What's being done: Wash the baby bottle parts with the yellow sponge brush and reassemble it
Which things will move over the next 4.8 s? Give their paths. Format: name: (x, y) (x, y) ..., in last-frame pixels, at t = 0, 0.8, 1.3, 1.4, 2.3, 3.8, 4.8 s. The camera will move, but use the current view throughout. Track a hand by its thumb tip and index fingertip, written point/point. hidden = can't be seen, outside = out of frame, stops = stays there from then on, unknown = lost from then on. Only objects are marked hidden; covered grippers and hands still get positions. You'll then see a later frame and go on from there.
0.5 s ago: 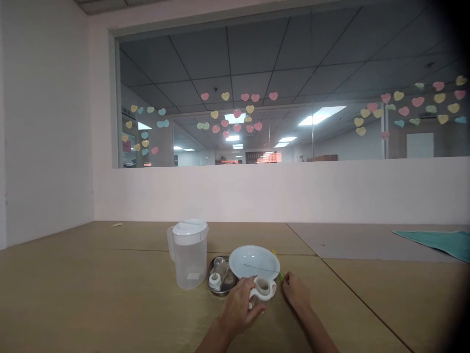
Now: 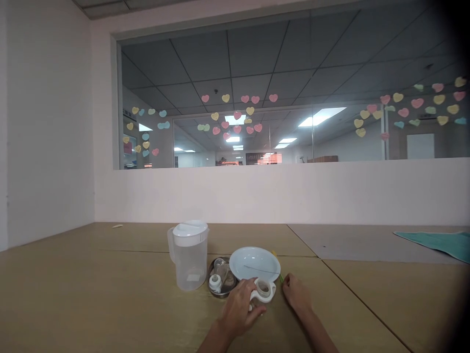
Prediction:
left hand: (264, 311)/(261, 290) (262, 308)/(259, 287) (262, 308)/(259, 289) (262, 308)/(259, 289) (261, 306)/(258, 284) (216, 285)/(222, 272) (216, 280)/(220, 274)
right hand: (288, 280)/(285, 285) (287, 280)/(285, 285) (287, 280)/(285, 285) (287, 280)/(285, 285) (288, 281)/(285, 285) (286, 275)/(284, 278) (280, 269)/(278, 273)

